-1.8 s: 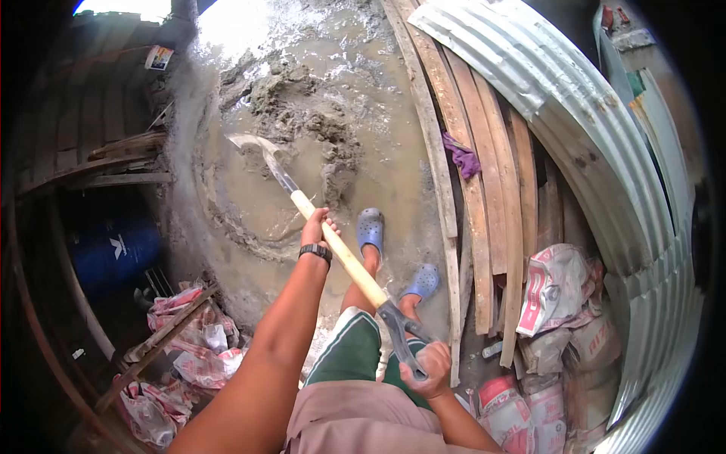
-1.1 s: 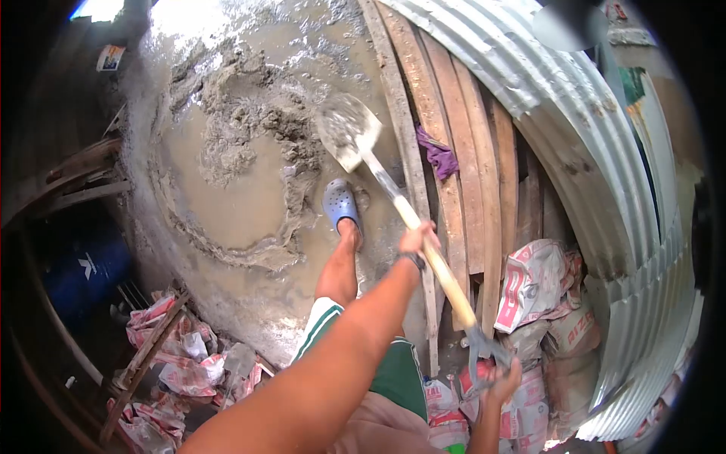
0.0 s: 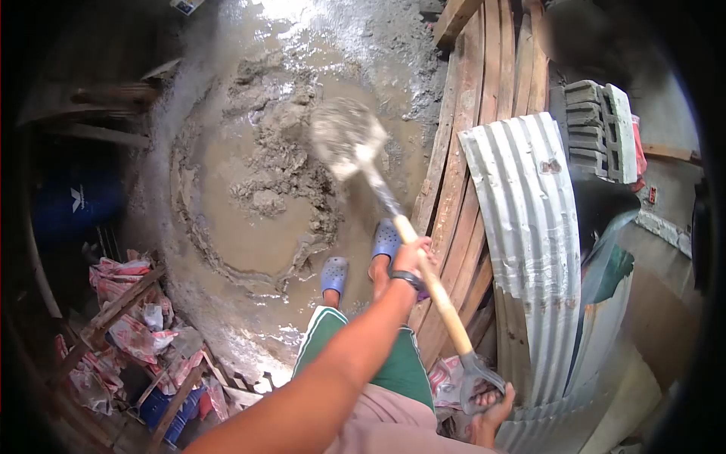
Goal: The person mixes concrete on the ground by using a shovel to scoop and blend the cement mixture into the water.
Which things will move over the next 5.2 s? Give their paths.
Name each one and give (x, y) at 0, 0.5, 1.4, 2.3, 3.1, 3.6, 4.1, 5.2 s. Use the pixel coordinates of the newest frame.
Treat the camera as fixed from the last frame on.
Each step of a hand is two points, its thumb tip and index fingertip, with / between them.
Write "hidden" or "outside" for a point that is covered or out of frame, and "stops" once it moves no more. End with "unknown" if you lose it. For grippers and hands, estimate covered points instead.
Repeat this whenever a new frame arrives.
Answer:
shovel with wooden shaft and black D-grip: (420, 259) (377, 170) (458, 151) (197, 52) outside (204, 31) (158, 57) (223, 17)
left hand: (426, 236)/(426, 242) (369, 147)/(368, 151) (461, 134)/(459, 138) (209, 80)/(210, 86) outside (199, 47)/(203, 48) (168, 94)/(175, 92) (224, 37)/(229, 36)
right hand: (512, 386)/(499, 394) (500, 245)/(495, 256) (601, 274)/(592, 284) outside unknown

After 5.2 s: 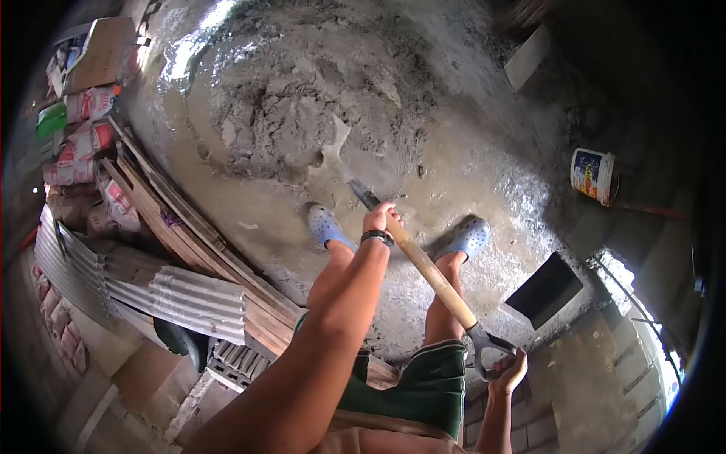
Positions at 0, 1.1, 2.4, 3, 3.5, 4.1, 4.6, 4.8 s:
shovel with wooden shaft and black D-grip: (399, 235) (533, 238) (512, 164) outside (411, 120) (543, 150) outside (481, 22)
left hand: (389, 202)/(387, 207) (541, 215)/(537, 222) (513, 129)/(505, 135) outside (353, 97)/(355, 109) (547, 129)/(544, 135) outside (319, 35)/(325, 42)
right hand: (523, 349)/(515, 361) (590, 389)/(580, 393) (582, 332)/(573, 342) (573, 24)/(574, 36) (591, 319)/(614, 325) (613, 313)/(604, 324) unknown

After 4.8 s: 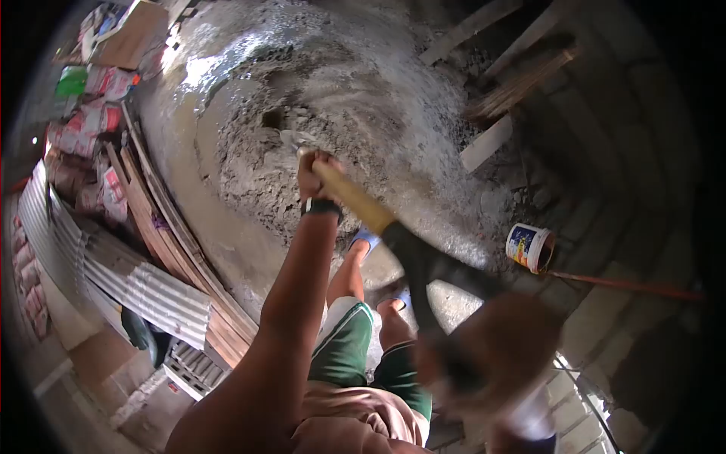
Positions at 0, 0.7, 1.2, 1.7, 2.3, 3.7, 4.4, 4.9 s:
shovel with wooden shaft and black D-grip: (361, 204) (312, 290) (305, 312) (410, 348) (363, 305) (374, 336) (343, 289) (432, 341)
left hand: (310, 150)/(313, 156) (318, 252)/(324, 250) (311, 260)/(311, 265) (406, 322)/(405, 329) (359, 276)/(357, 279) (372, 318)/(371, 323) (315, 233)/(315, 241) (433, 321)/(428, 327)
right hand: (441, 339)/(471, 353) (348, 406)/(363, 412) (324, 427)/(338, 429) (493, 437)/(486, 445) (437, 381)/(429, 390) (454, 401)/(449, 406) (405, 384)/(412, 379) (507, 427)/(500, 433)

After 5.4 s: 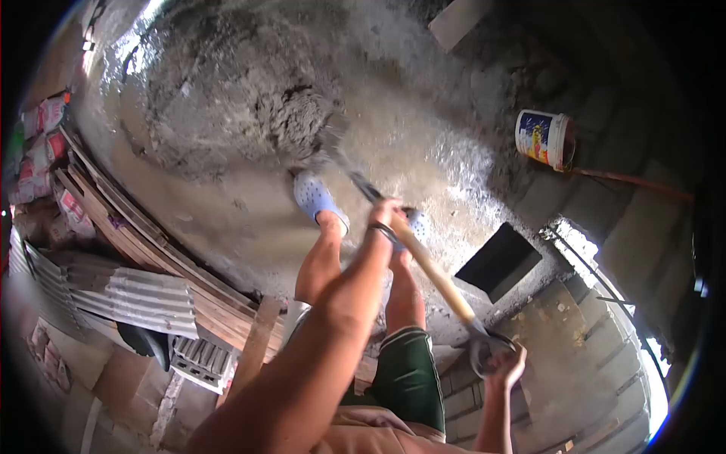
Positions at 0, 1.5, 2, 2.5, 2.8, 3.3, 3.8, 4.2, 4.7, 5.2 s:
shovel with wooden shaft and black D-grip: (399, 229) (389, 273) (266, 249) (379, 264) (465, 315) (327, 241) (224, 248) (276, 199) (437, 155) (507, 189)
left hand: (397, 198)/(397, 206) (386, 248)/(387, 253) (223, 170)/(224, 185) (358, 215)/(359, 225) (470, 295)/(466, 299) (317, 193)/(313, 199) (193, 141)/(189, 159) (269, 97)/(267, 104) (415, 106)/(405, 113) (503, 156)/(500, 167)
right hand: (521, 346)/(512, 353) (516, 368)/(509, 377) (492, 399)/(488, 391) (536, 393)/(524, 401) (553, 417)/(543, 425) (465, 355)/(456, 370) (403, 439)/(419, 435) (480, 384)/(494, 367) (510, 367)/(520, 363) (613, 362)/(600, 364)

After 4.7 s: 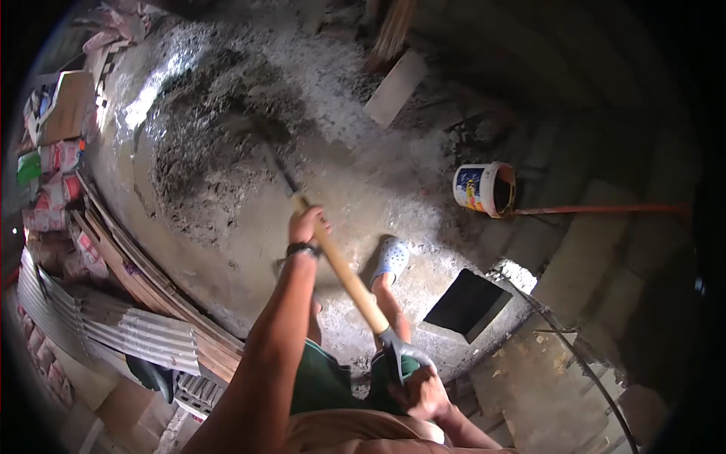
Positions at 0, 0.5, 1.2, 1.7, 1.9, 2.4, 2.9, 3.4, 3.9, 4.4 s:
shovel with wooden shaft and black D-grip: (324, 242) (400, 253) (204, 120) (34, 218) (17, 264) (37, 327) (60, 366) hidden hidden (30, 142)
left hand: (321, 205)/(317, 209) (402, 226)/(401, 235) (191, 114)/(188, 122) (131, 263)/(138, 263) (158, 364)/(163, 362) (320, 442)/(328, 435) (224, 436)/(230, 429) (261, 427)/(267, 422) (124, 311)/(122, 313) (62, 131)/(59, 131)
right hand: (398, 389)/(409, 387) (525, 393)/(509, 394) (396, 11)/(432, 30) (34, 266)/(32, 247) (28, 339)/(24, 304) (38, 343)/(32, 313) (60, 376)/(49, 353) unknown

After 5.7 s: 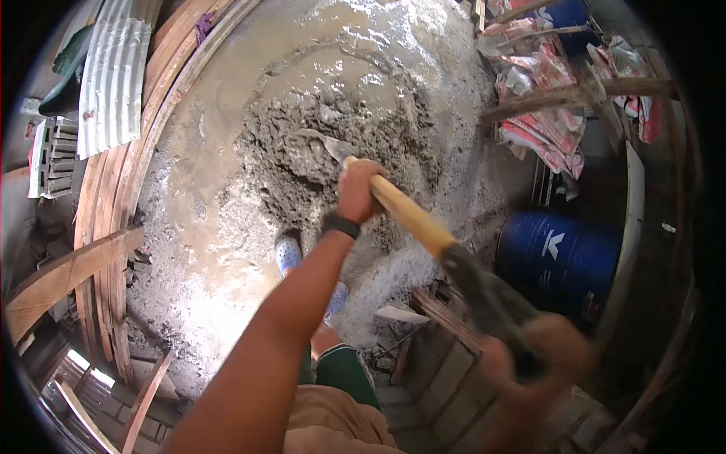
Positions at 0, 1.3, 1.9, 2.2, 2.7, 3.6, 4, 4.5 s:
shovel with wooden shaft and black D-grip: (403, 208) (424, 151) (411, 247) (357, 304) outside (147, 395) (142, 304) (179, 299)
left hand: (386, 186)/(384, 177) (402, 120)/(406, 113) (396, 225)/(400, 212) (350, 278)/(354, 256) (215, 375)/(206, 360) outside/(212, 453) (139, 391)/(153, 390) (178, 419)/(189, 417)
right hand: (487, 346)/(522, 348) (436, 253)/(459, 265) (436, 421)/(470, 434) (367, 447)/(396, 453) outside outside (196, 371)/(201, 370) (179, 266)/(181, 268)

